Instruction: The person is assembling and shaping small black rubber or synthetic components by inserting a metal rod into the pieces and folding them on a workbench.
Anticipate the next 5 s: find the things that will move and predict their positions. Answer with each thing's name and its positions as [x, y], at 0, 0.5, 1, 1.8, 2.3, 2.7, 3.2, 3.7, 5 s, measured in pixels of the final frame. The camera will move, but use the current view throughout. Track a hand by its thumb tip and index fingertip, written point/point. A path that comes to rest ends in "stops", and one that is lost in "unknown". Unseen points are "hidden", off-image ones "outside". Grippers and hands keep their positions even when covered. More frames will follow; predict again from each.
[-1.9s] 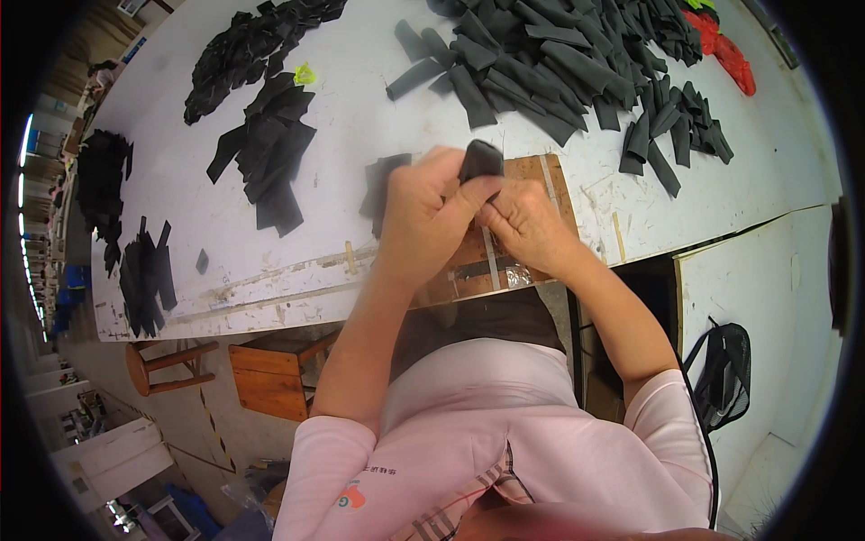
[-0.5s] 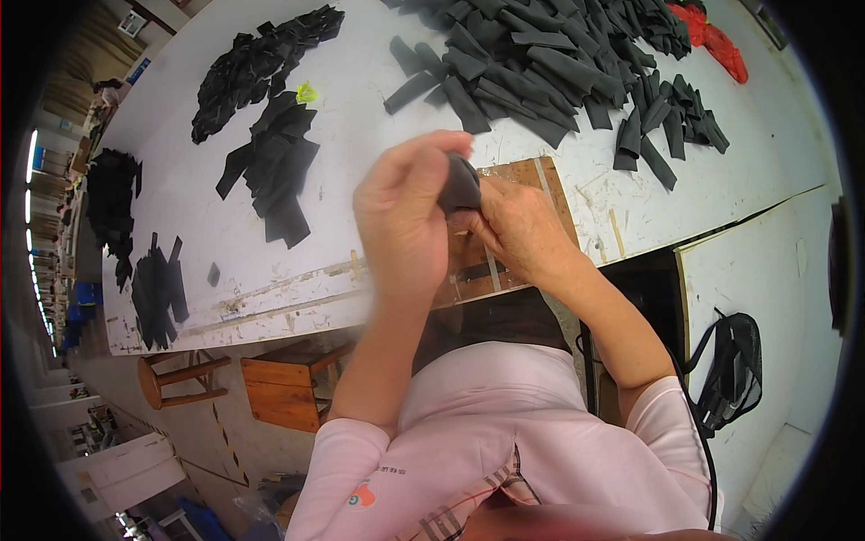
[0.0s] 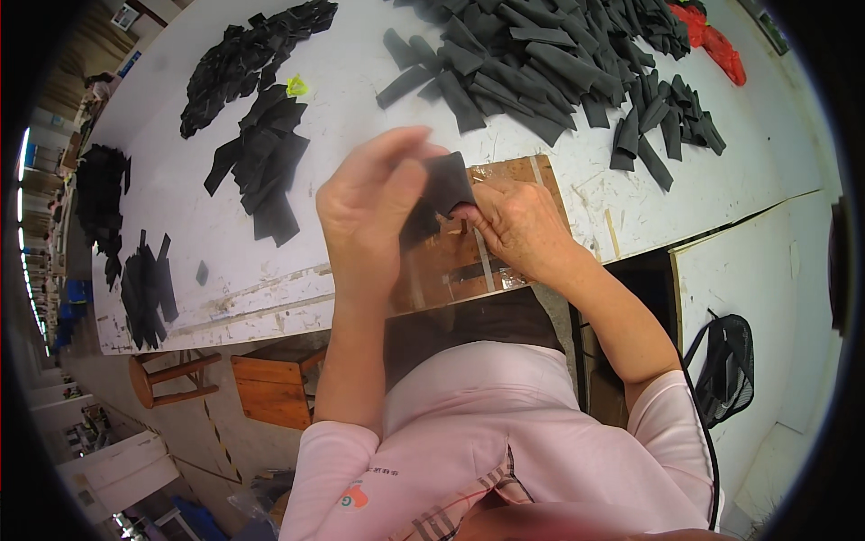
black fabric sleeve: [447, 183] [450, 110] [541, 130] stops
black fabric sleeve: hidden [394, 215] [408, 203] [419, 246] [469, 257] [469, 263] [458, 270] [447, 234] [478, 273]
left hand: [418, 164]/[426, 153] [366, 173]/[361, 167] [387, 204]/[379, 191] [404, 227]/[391, 203] [423, 254]/[425, 253] [434, 256]/[447, 272] [436, 267]/[439, 262] [440, 271]/[440, 260] [463, 271]/[461, 252]
right hand: [461, 211]/[471, 208] [473, 157]/[481, 167] [498, 252]/[499, 268] [452, 291]/[464, 263] [472, 265]/[481, 262] [489, 274]/[486, 264] [485, 283]/[479, 264] [464, 277]/[460, 266] [495, 260]/[498, 264]

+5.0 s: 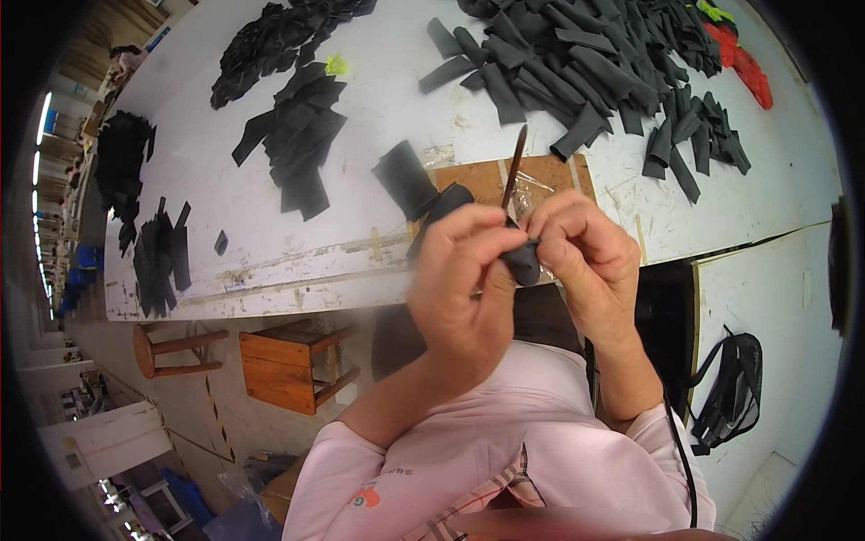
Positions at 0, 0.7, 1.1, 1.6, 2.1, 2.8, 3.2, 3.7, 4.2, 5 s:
black fabric sleeve: [522, 257] [499, 148] [511, 162] [477, 150] [505, 173] [541, 191] [513, 186] [491, 191] [489, 201] [509, 212]
left hand: [511, 251]/[511, 232] [474, 134]/[486, 117] [485, 154]/[503, 134] [447, 145]/[474, 118] [474, 152]/[480, 117] [506, 174]/[504, 178] [503, 175]/[499, 175] [490, 167]/[492, 164] [486, 169]/[486, 170] [514, 177]/[516, 177]
right hand: [545, 241]/[546, 248] [522, 125]/[525, 154] [529, 128]/[526, 159] [502, 131]/[514, 166] [538, 164]/[536, 161] [532, 220]/[549, 224] [517, 196]/[532, 185] [507, 201]/[525, 194] [502, 208]/[519, 205] [507, 221]/[511, 215]

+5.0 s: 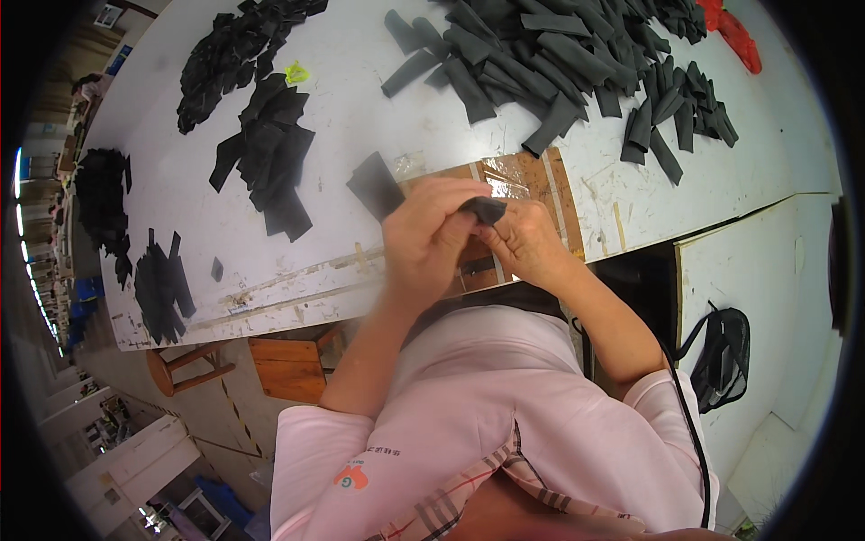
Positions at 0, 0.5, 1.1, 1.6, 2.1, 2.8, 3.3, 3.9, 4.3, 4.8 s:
black fabric sleeve: [484, 210] [486, 205] [458, 217] [536, 170] [606, 131] stops
black fabric sleeve: [374, 184] [374, 184] [374, 184] [378, 184] [343, 180] [358, 259] [384, 286] [426, 326] [436, 340] [465, 271]
left hand: [477, 212]/[480, 207] [505, 209]/[497, 197] [411, 209]/[433, 192] [363, 172]/[349, 171] [315, 171]/[313, 171] [314, 252]/[313, 248] [326, 280]/[329, 267] [392, 323]/[396, 314] [421, 334]/[420, 326] [440, 300]/[437, 299]
right hand: [478, 235]/[483, 228] [481, 235]/[485, 221] [487, 229]/[504, 228] [556, 104]/[528, 133] [409, 264]/[413, 242] [348, 251]/[357, 241] [373, 273]/[386, 270] [416, 323]/[421, 309] [432, 344]/[430, 331] [454, 304]/[453, 299]

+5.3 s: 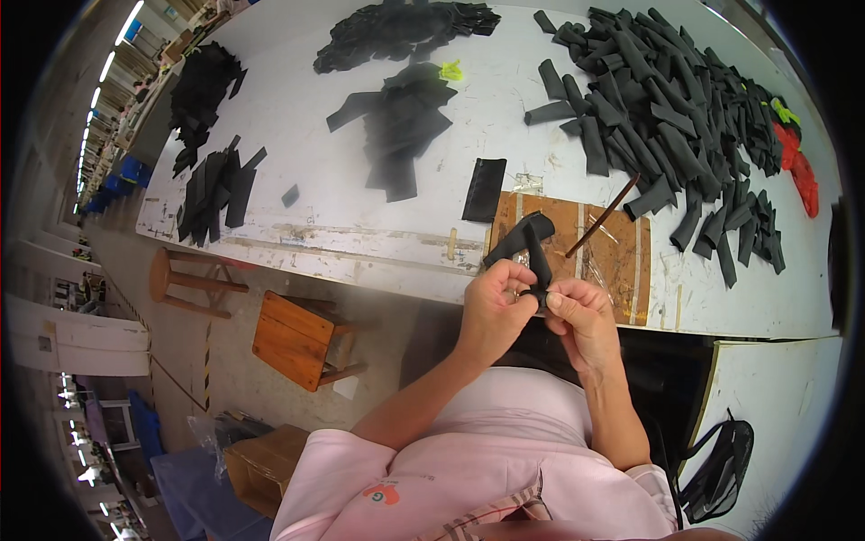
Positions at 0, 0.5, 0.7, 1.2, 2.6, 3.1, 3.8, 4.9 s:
black fabric sleeve: [538, 268] [551, 324] [573, 314] [619, 261] [596, 189] [620, 209] [593, 198] hidden
black fabric sleeve: [484, 191] [484, 191] [484, 191] [484, 191] [484, 191] [484, 191] [484, 191] [563, 276]
left hand: [534, 299]/[535, 282] [531, 334]/[546, 311] [549, 333]/[562, 297] [608, 233]/[614, 215] [584, 191]/[590, 172] [628, 225]/[627, 220] [571, 168]/[581, 162] [549, 269]/[548, 232]
right hand: [552, 296]/[550, 301] [568, 295]/[560, 310] [585, 306]/[579, 311] [640, 222]/[631, 243] [613, 214]/[613, 205] [595, 238]/[597, 239] [582, 229]/[594, 232] [582, 279]/[582, 274]

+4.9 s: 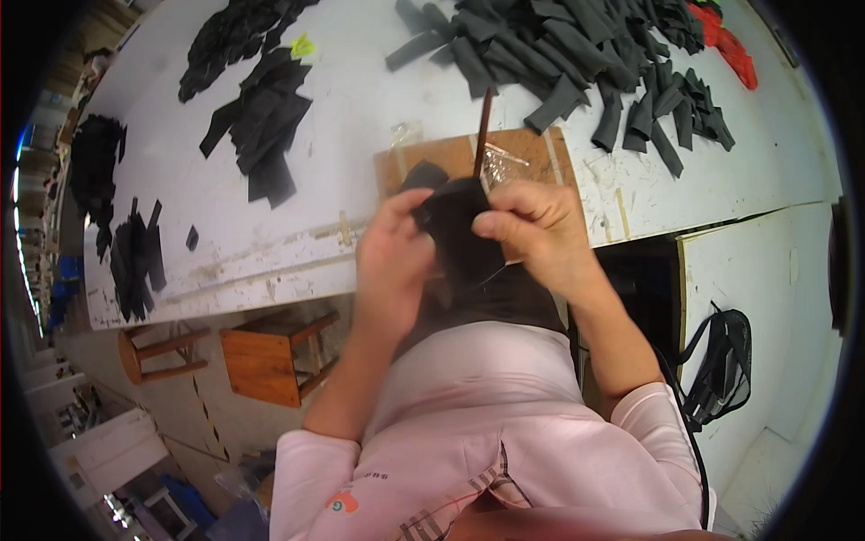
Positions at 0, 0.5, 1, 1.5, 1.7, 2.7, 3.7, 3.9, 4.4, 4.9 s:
black fabric sleeve: [462, 230] [471, 258] [471, 198] [451, 178] [455, 187] [499, 246] [487, 130] [501, 119] [478, 97] [510, 108]
left hand: [434, 233]/[426, 188] [457, 239]/[464, 231] [430, 222]/[422, 215] [416, 229]/[407, 198] [406, 219]/[393, 194] [439, 251]/[462, 223] [455, 136]/[451, 111] [465, 117]/[467, 90] [486, 124]/[487, 111] [516, 140]/[507, 129]
right hand: [481, 230]/[482, 223] [489, 243]/[489, 222] [460, 228]/[460, 211] [448, 219]/[445, 235] [445, 210]/[447, 228] [490, 220]/[494, 227] [480, 135]/[481, 159] [494, 129]/[494, 135] [485, 163]/[504, 155] [484, 168]/[496, 168]

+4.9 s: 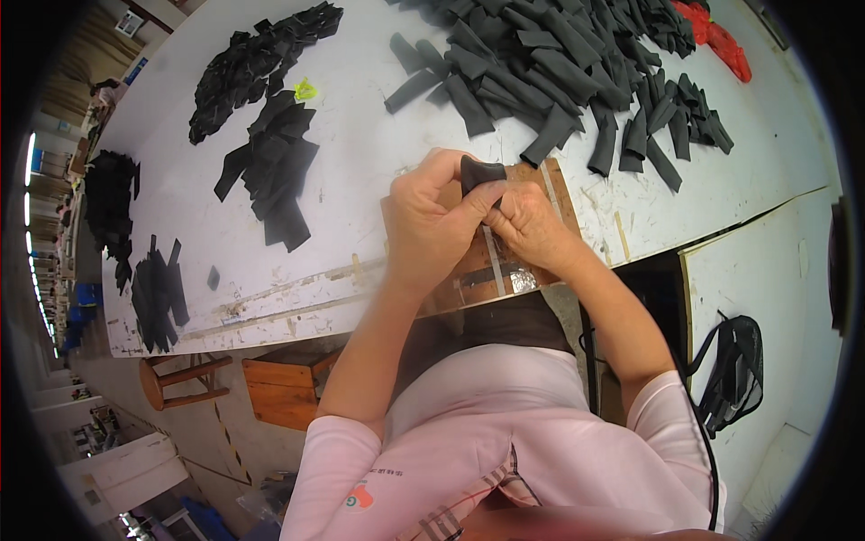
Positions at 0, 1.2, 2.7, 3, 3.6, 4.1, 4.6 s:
black fabric sleeve: hidden [425, 227] [464, 325] [475, 247] [469, 250] [495, 271] [482, 227]
left hand: [498, 191]/[491, 179] [411, 225]/[397, 209] [455, 311]/[457, 305] [468, 284]/[465, 278] [462, 276]/[458, 249] [474, 293]/[475, 258] [475, 234]/[467, 218]
right hand: [474, 214]/[487, 212] [523, 91]/[517, 122] [485, 311]/[485, 297] [475, 296]/[486, 270] [483, 266]/[482, 264] [502, 245]/[500, 258] [499, 217]/[508, 229]

